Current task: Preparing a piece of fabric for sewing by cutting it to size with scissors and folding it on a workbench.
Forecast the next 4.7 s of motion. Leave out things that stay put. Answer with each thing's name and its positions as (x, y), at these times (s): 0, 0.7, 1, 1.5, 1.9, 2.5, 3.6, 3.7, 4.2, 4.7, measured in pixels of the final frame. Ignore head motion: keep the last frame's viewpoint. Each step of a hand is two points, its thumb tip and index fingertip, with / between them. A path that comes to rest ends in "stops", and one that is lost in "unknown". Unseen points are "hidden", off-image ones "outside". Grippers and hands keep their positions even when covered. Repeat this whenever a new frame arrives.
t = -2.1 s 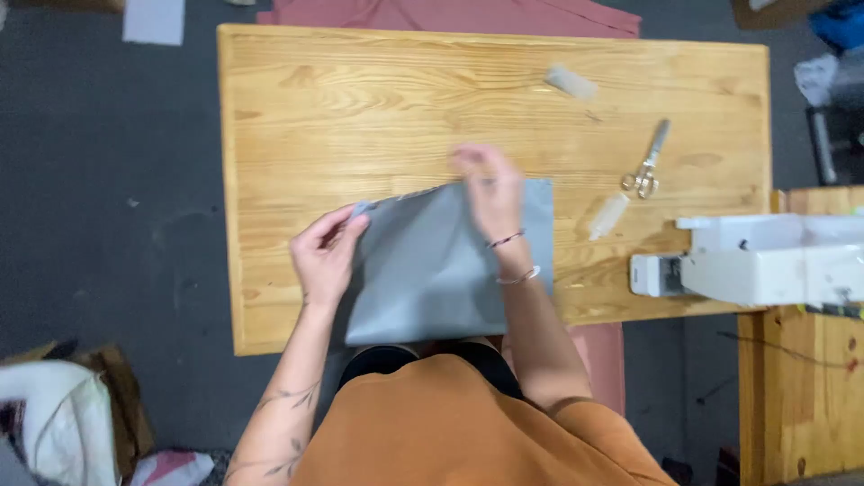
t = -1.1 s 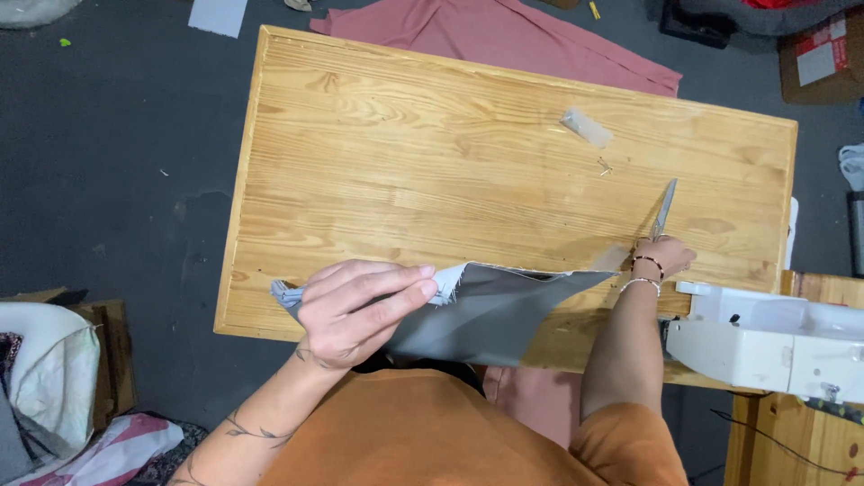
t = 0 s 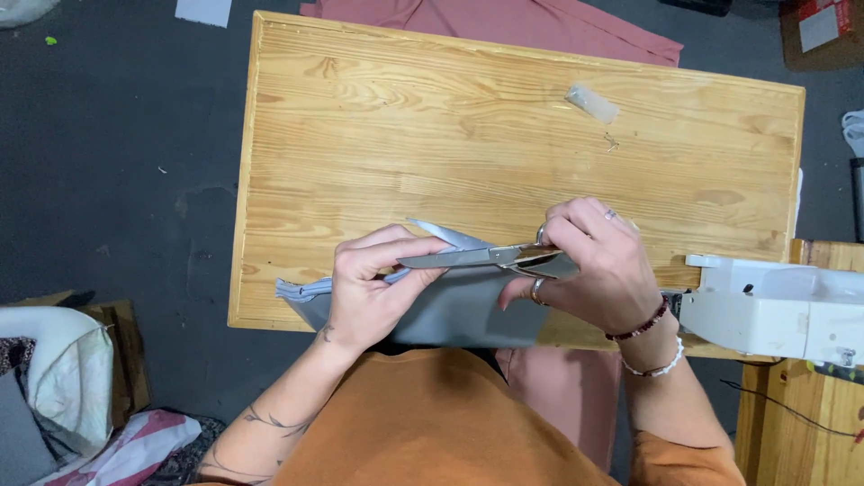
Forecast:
grey fabric with leaf-patterned side: (452, 308) (450, 305) (449, 300) (465, 289) (490, 283) (475, 280) (343, 260) (339, 265) (336, 269) (361, 237)
metal scissors: (502, 255) (483, 256) (481, 249) (639, 157) (653, 185) (655, 178) (645, 185) stops
left hand: (448, 260)/(450, 248) (449, 253)/(451, 244) (447, 248)/(449, 241) (447, 249)/(449, 239) (447, 269)/(463, 273) (460, 247)/(458, 235) (377, 215)/(379, 184) (387, 230)/(395, 202) (429, 208)/(424, 189) (366, 99)/(362, 96)
right hand: (497, 285)/(550, 254) (483, 302)/(536, 272) (483, 285)/(541, 271) (594, 179)/(613, 198) (634, 194)/(643, 207) (627, 185)/(635, 179) (496, 270)/(513, 263) (477, 272)/(492, 267) (433, 250)/(446, 252) (448, 248)/(460, 227)

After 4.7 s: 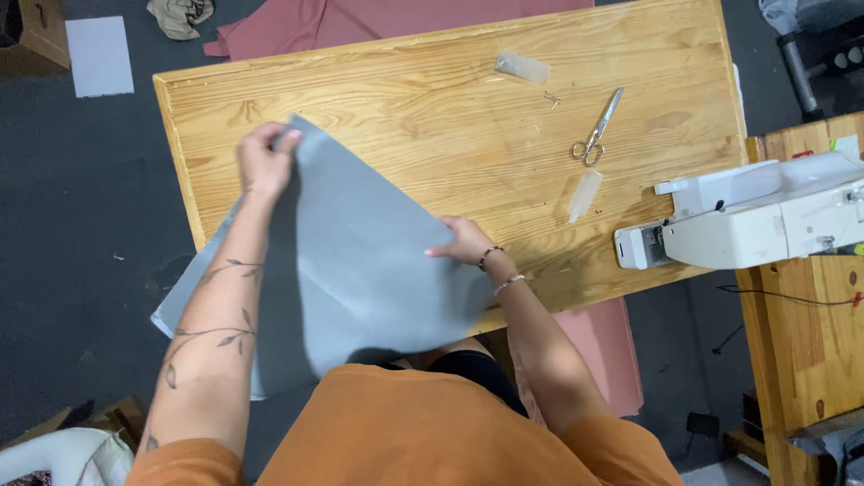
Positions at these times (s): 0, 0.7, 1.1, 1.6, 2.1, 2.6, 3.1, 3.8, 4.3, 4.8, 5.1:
grey fabric with leaf-patterned side: (337, 270) (382, 245) (380, 240) (378, 245) (380, 245) (374, 244) (380, 251) (368, 193) (273, 68) (334, 205) (356, 204)
left hand: (297, 132)/(292, 130) (251, 144)/(248, 151) (255, 153)/(246, 152) (249, 152)/(241, 152) (283, 143)/(279, 118) (391, 203)/(383, 155) (444, 142)/(442, 114) (330, 0)/outside (48, 171)/(41, 185) (245, 325)/(249, 321) (265, 323)/(266, 327)
right hand: (426, 254)/(432, 229) (498, 134)/(504, 121) (487, 138)/(495, 136) (486, 139)/(502, 136) (484, 147)/(499, 143) (471, 148)/(504, 130) (459, 151)/(472, 142) (493, 233)/(501, 219) (538, 128)/(507, 114) (484, 287)/(468, 281) (498, 286)/(483, 282)

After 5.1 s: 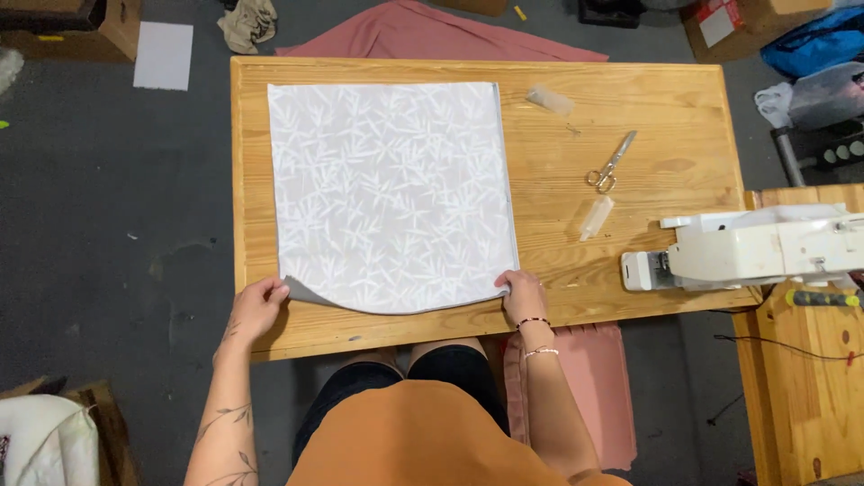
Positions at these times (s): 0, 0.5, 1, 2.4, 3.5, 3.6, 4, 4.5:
left hand: (289, 288)/(289, 294) (385, 266)/(389, 254) (460, 127)/(450, 102) (352, 236)/(335, 210) (285, 313)/(279, 315) (284, 313)/(280, 316) (278, 314)/(276, 318) (276, 315)/(274, 318)
right hand: (511, 294)/(498, 288) (493, 206)/(490, 196) (482, 118)/(473, 106) (447, 219)/(455, 187) (530, 285)/(531, 278) (522, 294)/(525, 287) (511, 299)/(518, 291) (514, 298)/(521, 291)

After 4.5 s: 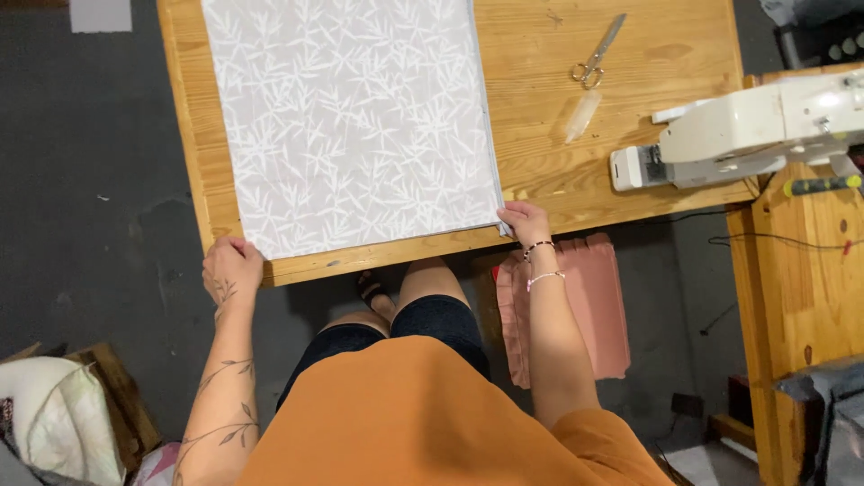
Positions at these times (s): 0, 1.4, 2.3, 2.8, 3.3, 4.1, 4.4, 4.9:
grey fabric with leaf-patterned side: (354, 115) (360, 124) (357, 119) (359, 123) (358, 124) (356, 120) (356, 144) (417, 374)
left hand: (243, 246)/(243, 251) (252, 252)/(247, 253) (255, 257)/(243, 250) (253, 258)/(241, 251) (236, 274)/(249, 253) (245, 250)/(238, 247) (224, 263)/(219, 268) (219, 439)/(208, 438)
right hand: (497, 211)/(505, 204) (502, 211)/(511, 208) (503, 211)/(507, 210) (507, 206)/(510, 201) (507, 205)/(510, 201) (507, 212)/(515, 204) (521, 227)/(519, 219) (622, 370)/(615, 354)

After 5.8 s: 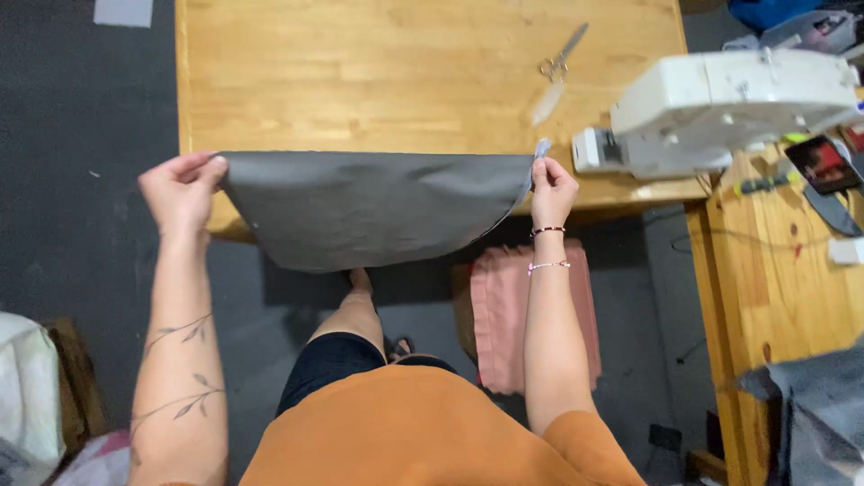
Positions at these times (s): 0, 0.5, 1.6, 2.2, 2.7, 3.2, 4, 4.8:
grey fabric with leaf-patterned side: (375, 205) (375, 168) (375, 151) (364, 134) (365, 133) (371, 138) (372, 115) (371, 126)
left hand: (225, 160)/(215, 155) (261, 90)/(254, 85) (257, 92)/(251, 90) (254, 78)/(251, 78) (256, 84)/(257, 83) (248, 80)/(243, 76) (333, 81)/(285, 47) (361, 95)/(350, 77)
right hand: (539, 160)/(531, 166) (495, 113)/(497, 115) (348, 66)/(343, 62) (276, 83)/(274, 81) (272, 72)/(269, 70) (308, 68)/(310, 64) (494, 42)/(498, 43) (376, 77)/(372, 75)

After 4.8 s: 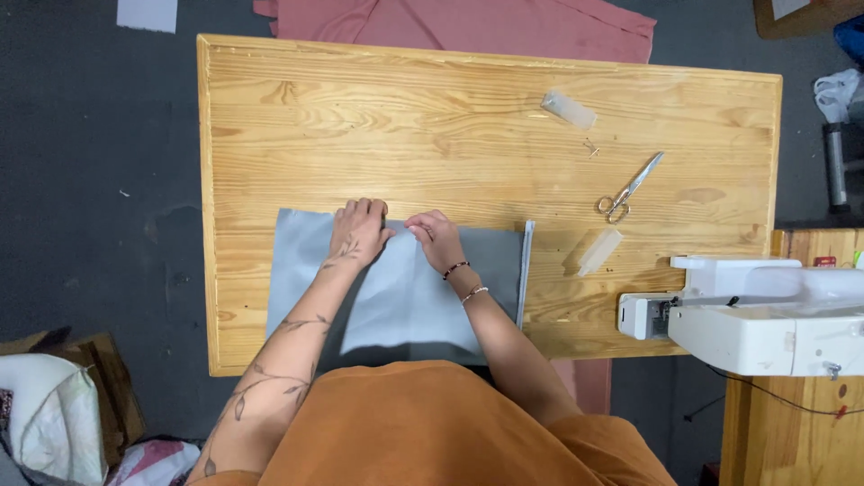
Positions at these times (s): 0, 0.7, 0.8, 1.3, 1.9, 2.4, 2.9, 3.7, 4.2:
left hand: (392, 234)/(381, 215) (396, 230)/(396, 224) (393, 231)/(395, 223) (393, 229)/(394, 223) (392, 226)/(399, 224) (411, 234)/(423, 226) (520, 298)/(538, 259) (521, 255)/(532, 241) (520, 236)/(525, 230)
right hand: (410, 225)/(406, 222) (412, 232)/(409, 227) (412, 231)/(408, 227) (410, 232)/(408, 229) (406, 230)/(416, 221) (562, 180)/(581, 176) (588, 153)/(597, 151) (556, 228)/(555, 221) (555, 229)/(548, 222)

